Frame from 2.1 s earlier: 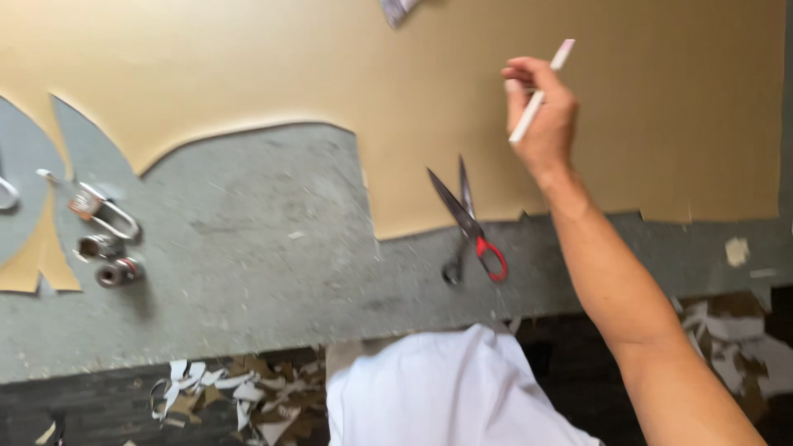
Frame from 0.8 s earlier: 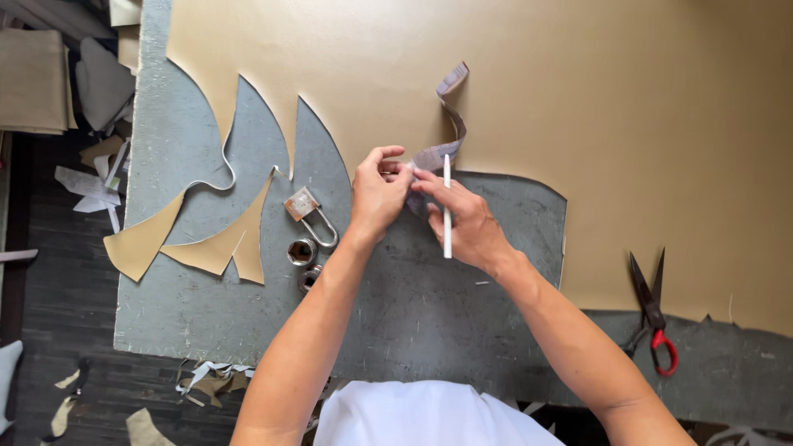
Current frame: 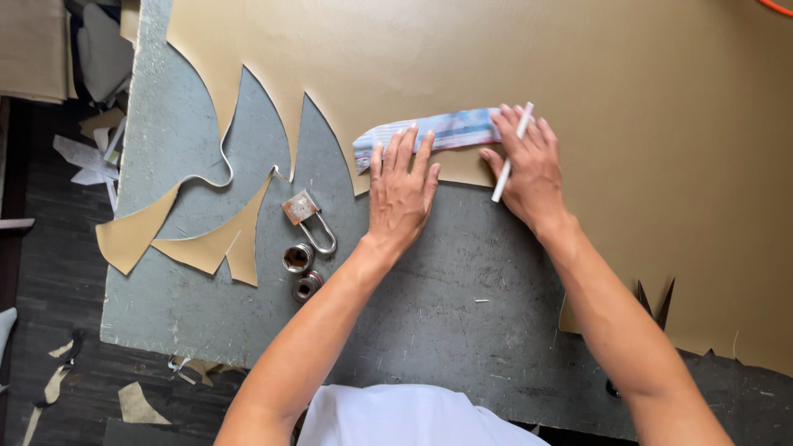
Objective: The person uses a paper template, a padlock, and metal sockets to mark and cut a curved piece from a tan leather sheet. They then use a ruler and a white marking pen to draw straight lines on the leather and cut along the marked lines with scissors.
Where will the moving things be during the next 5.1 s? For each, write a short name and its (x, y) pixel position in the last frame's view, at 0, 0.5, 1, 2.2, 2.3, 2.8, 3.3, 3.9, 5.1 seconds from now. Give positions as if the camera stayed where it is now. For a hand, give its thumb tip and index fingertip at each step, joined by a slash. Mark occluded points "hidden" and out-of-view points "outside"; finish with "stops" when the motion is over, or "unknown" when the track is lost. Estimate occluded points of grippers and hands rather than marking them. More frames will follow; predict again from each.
printed paper template: (431, 131) (474, 144) (463, 143) (461, 145) (464, 145) (462, 141) (481, 135) (454, 144) (471, 138)
chrome metal socket: (297, 258) (297, 258) (297, 258) (297, 258) (297, 258) (297, 258) (394, 161) (470, 137) (492, 141)
metal socket with red band: (307, 286) (307, 286) (307, 286) (307, 286) (307, 286) (307, 286) (307, 286) (307, 286) (322, 296)
white marking pen: (513, 152) (590, 173) (586, 164) (592, 161) (596, 160) (357, 211) (425, 165) (478, 139) (329, 281)
left hand: (437, 167)/(428, 131) (458, 179)/(459, 146) (445, 181)/(445, 144) (443, 186)/(440, 146) (446, 186)/(438, 146) (439, 187)/(424, 147) (448, 183)/(436, 148) (438, 189)/(428, 155) (444, 190)/(433, 155)
right hand: (483, 153)/(496, 114) (551, 173)/(561, 152) (536, 167)/(562, 138) (545, 162)/(566, 135) (549, 162)/(568, 135) (349, 233)/(326, 207) (387, 190)/(382, 146) (440, 154)/(446, 108) (333, 306)/(321, 283)

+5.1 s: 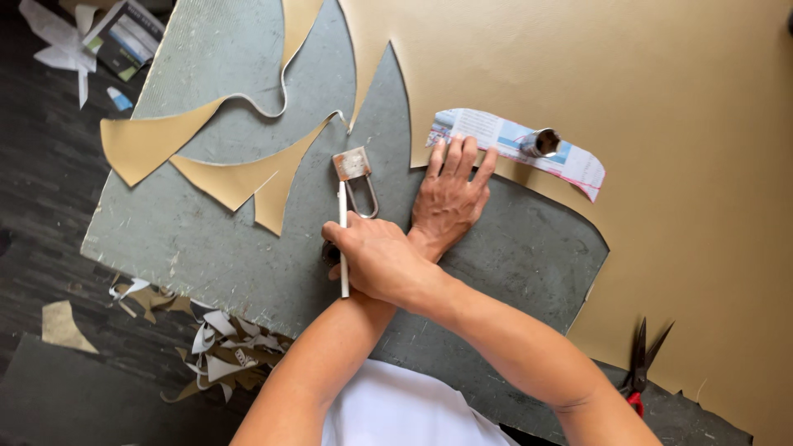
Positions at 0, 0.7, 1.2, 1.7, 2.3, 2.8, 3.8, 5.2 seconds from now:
printed paper template: (515, 139) (524, 151) (524, 153) (526, 152) (516, 146) (514, 152) (559, 169) (519, 147)
metal socket with red band: (331, 253) (665, 195) (596, 178) (594, 182) (589, 176) (585, 170) stops
white marking pen: (343, 239) (707, 235) (625, 170) (617, 175) (585, 163) (344, 167) (479, 121) outside
left hand: (483, 184)/(491, 146) (485, 192)/(497, 156) (488, 192)/(501, 157) (489, 191)/(503, 158) (481, 188)/(493, 151) (475, 195)/(484, 155) (479, 193)/(482, 156) (457, 300)/(454, 273)
right hand: (340, 266)/(334, 239) (699, 189)/(684, 168) (577, 196)/(593, 168) (584, 200)/(593, 173) (538, 190)/(563, 133) (318, 193)/(339, 157) (480, 138)/(483, 134) outside

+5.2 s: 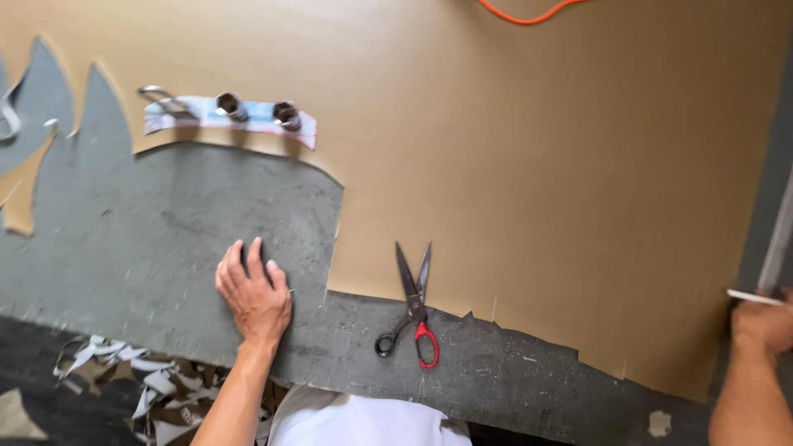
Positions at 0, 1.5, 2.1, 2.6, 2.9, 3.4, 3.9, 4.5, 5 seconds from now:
white marking pen: (756, 297) (351, 400) (347, 389) (371, 398) (382, 399) (349, 374) (344, 367) (338, 362) (336, 363)
long metal ruler: (779, 235) (360, 181) (357, 135) (364, 124) (364, 131) (358, 142) stops
left hand: (273, 265)/(254, 241) (250, 40)/(262, 14) (349, 94)/(362, 29) (350, 97)/(364, 20) (351, 95)/(369, 23) (355, 100)/(368, 31) stops
right hand: (758, 282)/(771, 279) (332, 366)/(354, 361) (330, 359)/(345, 352) (337, 368)/(356, 362) (333, 370)/(354, 359) (325, 353)/(344, 338) (320, 348)/(340, 331) (318, 344)/(335, 327) (316, 345)/(333, 327)

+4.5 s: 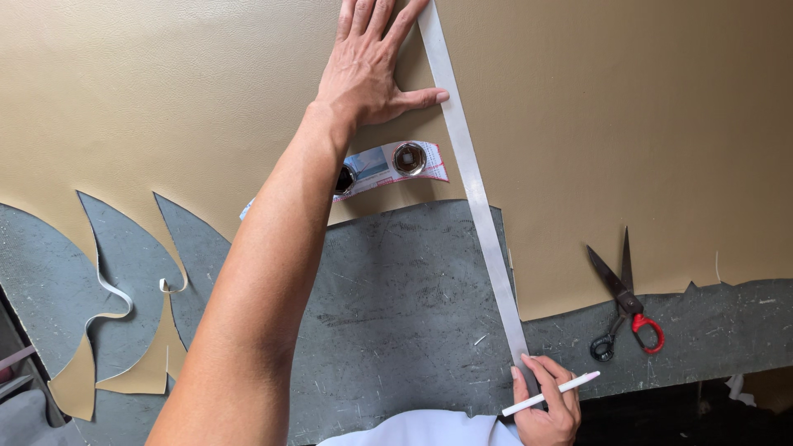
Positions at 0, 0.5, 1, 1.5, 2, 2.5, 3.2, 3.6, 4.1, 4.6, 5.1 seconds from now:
white marking pen: (550, 393) (548, 394) (552, 298) (490, 240) (493, 240) (477, 238) (456, 160) (540, 351) (533, 423) outside (416, 444)
long metal ruler: (466, 155) (465, 155) (471, 171) (460, 165) (463, 168) (463, 164) (455, 114) (464, 168) (455, 143) (455, 190) (269, 258)
left hand: (447, 107)/outside (447, 109)/outside (450, 108)/outside (446, 105)/(420, 0) (449, 107)/outside (448, 106)/outside (449, 105)/outside (446, 114)/outside (417, 52)/outside (114, 313)/(92, 278) (203, 247)/(158, 208)
right hand: (516, 373)/(528, 357) (514, 374)/(526, 358) (542, 272)/(526, 250) (463, 237)/(474, 209) (470, 234)/(477, 209) (467, 231)/(469, 202) (446, 152)/(449, 123) (537, 350)/(537, 318) (523, 395)/(518, 390) (520, 431)/(508, 443) (421, 431)/(414, 443)

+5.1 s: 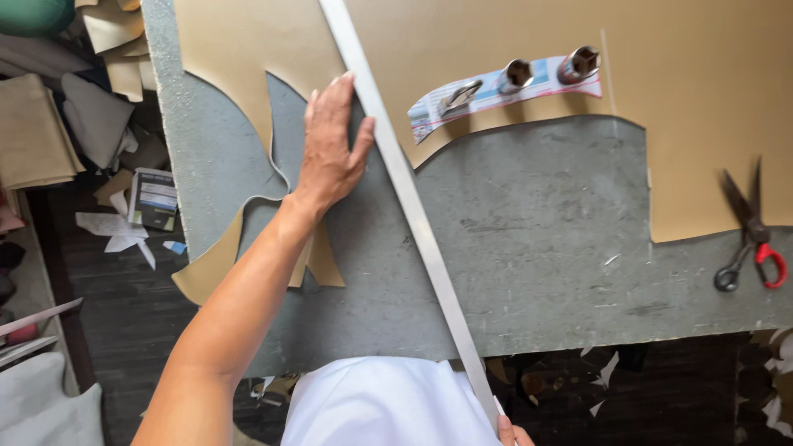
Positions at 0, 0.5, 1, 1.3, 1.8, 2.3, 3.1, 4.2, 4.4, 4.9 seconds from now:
white marking pen: (501, 409) (480, 400) (492, 408) (500, 410) (497, 409) (489, 410) (485, 409) (538, 345) (450, 205) (362, 103)
long metal ruler: (399, 167) (392, 153) (397, 162) (399, 162) (396, 163) (394, 165) (392, 164) (389, 162) (391, 164) (384, 161)
left hand: (370, 122)/(347, 73) (395, 166)/(373, 85) (398, 173)/(376, 88) (399, 173)/(376, 88) (398, 173)/(375, 89) stops
right hand: (508, 392)/(496, 410) (490, 401)/(482, 422) (498, 409)/(491, 430) (505, 411)/(498, 432) (500, 412)/(493, 429) (491, 413)/(485, 426) (488, 410)/(482, 423) (568, 392)/(580, 367) (490, 264)/(485, 251) (409, 168)/(408, 149)

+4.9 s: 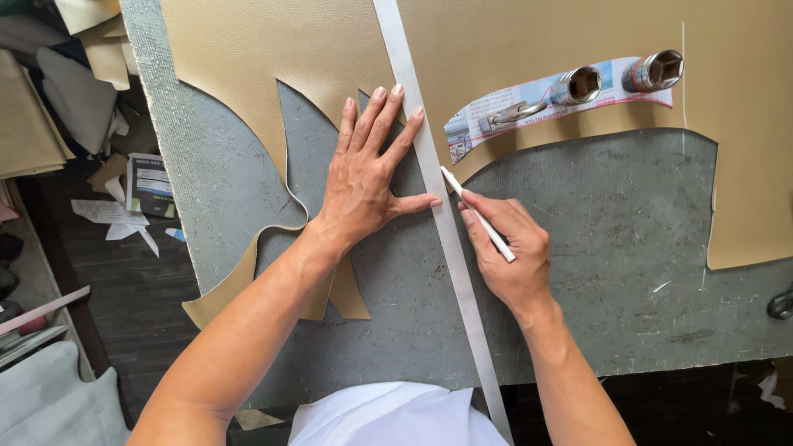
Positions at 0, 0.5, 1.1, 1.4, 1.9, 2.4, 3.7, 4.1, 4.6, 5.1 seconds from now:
white marking pen: (478, 214) (470, 207) (509, 426) (572, 439) outside outside outside stops
long metal ruler: (440, 204) (430, 190) (434, 208) (493, 185) (790, 137) outside outside stops
red and black handled scissors: (782, 304) (782, 304) (782, 304) (782, 304) (782, 304) (782, 304) (781, 269) (766, 277) (691, 271) (704, 234)
left hand: (438, 203)/(420, 110) (433, 213)/(422, 123) (439, 226)/(424, 145) (400, 166)/(397, 126) (385, 165)/(380, 136) (482, 279)/(482, 257) (642, 117)/(684, 36) (642, 102)/(650, 55) (633, 98)/(652, 53) (654, 99)/(658, 45)
right hand: (468, 212)/(469, 189) (457, 201)/(456, 176) (509, 411)/(504, 406) (551, 425)/(545, 423) outside outside (759, 321)/outside (755, 325)/(789, 279) (698, 339)/(681, 305) (699, 292)/(684, 270)

